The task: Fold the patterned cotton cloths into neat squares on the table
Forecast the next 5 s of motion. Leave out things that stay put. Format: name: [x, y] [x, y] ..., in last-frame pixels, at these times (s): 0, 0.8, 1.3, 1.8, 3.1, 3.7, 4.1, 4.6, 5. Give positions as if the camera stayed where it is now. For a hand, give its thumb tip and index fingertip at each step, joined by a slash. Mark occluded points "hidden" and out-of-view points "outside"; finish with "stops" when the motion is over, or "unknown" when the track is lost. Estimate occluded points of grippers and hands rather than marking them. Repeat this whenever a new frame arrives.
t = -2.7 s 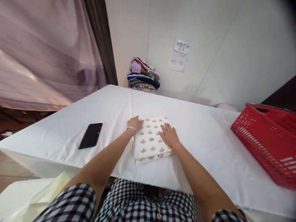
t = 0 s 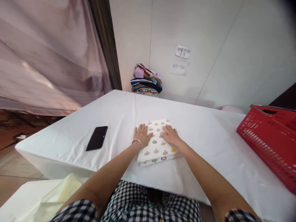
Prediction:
white mushroom-patterned folded cloth: [157, 141] [157, 141] [158, 144] [170, 145] [168, 141] [168, 138] [170, 138] [168, 137] [169, 140]
left hand: [151, 133]/[148, 127] [151, 133]/[148, 127] [145, 133]/[138, 127] [157, 149]/[152, 141] [150, 138]/[150, 133] [149, 137]/[149, 132] [151, 138]/[151, 132] stops
right hand: [161, 133]/[162, 127] [172, 134]/[174, 128] [180, 150]/[182, 143] [187, 135]/[188, 130] [177, 159]/[173, 154] [177, 158]/[173, 155] [186, 149]/[186, 145] [185, 134]/[189, 128] unknown

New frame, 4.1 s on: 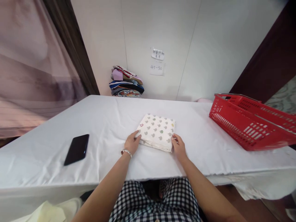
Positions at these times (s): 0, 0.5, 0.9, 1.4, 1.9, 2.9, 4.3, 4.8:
left hand: [140, 136]/[139, 131] [140, 136]/[139, 131] [140, 136]/[140, 132] [141, 137]/[139, 134] [146, 140]/[146, 139] [148, 145]/[150, 136] [145, 119]/[144, 118] unknown
right hand: [173, 138]/[173, 135] [170, 126]/[173, 121] unknown

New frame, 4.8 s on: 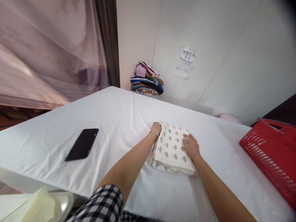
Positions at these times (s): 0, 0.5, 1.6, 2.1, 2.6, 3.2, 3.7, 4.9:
white mushroom-patterned folded cloth: [174, 147] [175, 147] [174, 148] [174, 148] [172, 147] [172, 148] [172, 151] [172, 153]
right hand: [184, 139]/[185, 135] [187, 129]/[188, 131] [187, 130]/[186, 130] [187, 139]/[190, 137] [189, 144]/[189, 141] [187, 146]/[188, 143] [182, 147]/[183, 139] [154, 158]/[155, 144]

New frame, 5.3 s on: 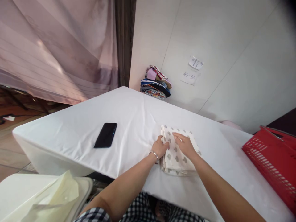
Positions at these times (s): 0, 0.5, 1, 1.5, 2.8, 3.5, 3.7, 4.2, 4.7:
white mushroom-patterned folded cloth: [179, 149] [180, 150] [181, 150] [180, 149] [182, 149] [191, 155] [192, 153] [191, 153] [186, 151]
left hand: [167, 143]/[162, 137] [167, 144]/[162, 138] [166, 144]/[163, 137] [168, 144]/[163, 136] [167, 143]/[162, 143] [170, 151]/[170, 152] [162, 142]/[165, 139] [163, 141]/[166, 135] [159, 138]/[163, 134]
right hand: [174, 137]/[171, 133] [164, 132]/[164, 126] [180, 159]/[177, 150] [198, 163]/[196, 156] [201, 164]/[201, 156] [201, 161]/[197, 153] [187, 175]/[185, 163] [186, 178]/[186, 164] [184, 180]/[180, 166]

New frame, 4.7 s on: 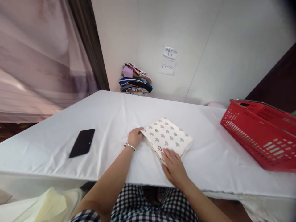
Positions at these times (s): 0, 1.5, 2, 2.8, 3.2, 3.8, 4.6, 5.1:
white mushroom-patterned folded cloth: [166, 139] [161, 135] [162, 137] [162, 136] [161, 136] stops
left hand: [141, 133]/[144, 128] [141, 149]/[147, 142] [145, 147]/[146, 140] [149, 148]/[152, 143] [150, 147]/[153, 144] [151, 148]/[155, 146] [152, 153]/[153, 151] [160, 146]/[159, 140]
right hand: [165, 165]/[160, 153] [184, 152]/[181, 147] [178, 159]/[177, 151] [178, 157]/[177, 149] [177, 156]/[175, 148] [175, 153]/[172, 149] [180, 157]/[174, 153] [171, 148]/[168, 141]

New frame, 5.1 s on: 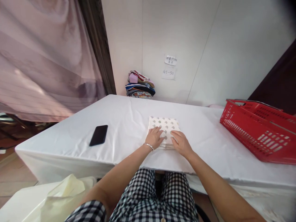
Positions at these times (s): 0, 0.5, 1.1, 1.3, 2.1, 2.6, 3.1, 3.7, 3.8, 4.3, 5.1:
white mushroom-patterned folded cloth: [164, 131] [164, 131] [166, 132] [164, 132] [167, 126] [168, 126] [168, 126] [168, 125] [168, 125] [169, 125] [162, 126]
right hand: [173, 139]/[170, 134] [168, 131]/[170, 126] [172, 133]/[175, 128] [177, 139]/[180, 133] [166, 144]/[165, 135] [164, 146]/[164, 135] [165, 143]/[163, 136] [180, 134]/[179, 128] [186, 132]/[187, 128] [184, 132]/[184, 132] [176, 136]/[176, 129]

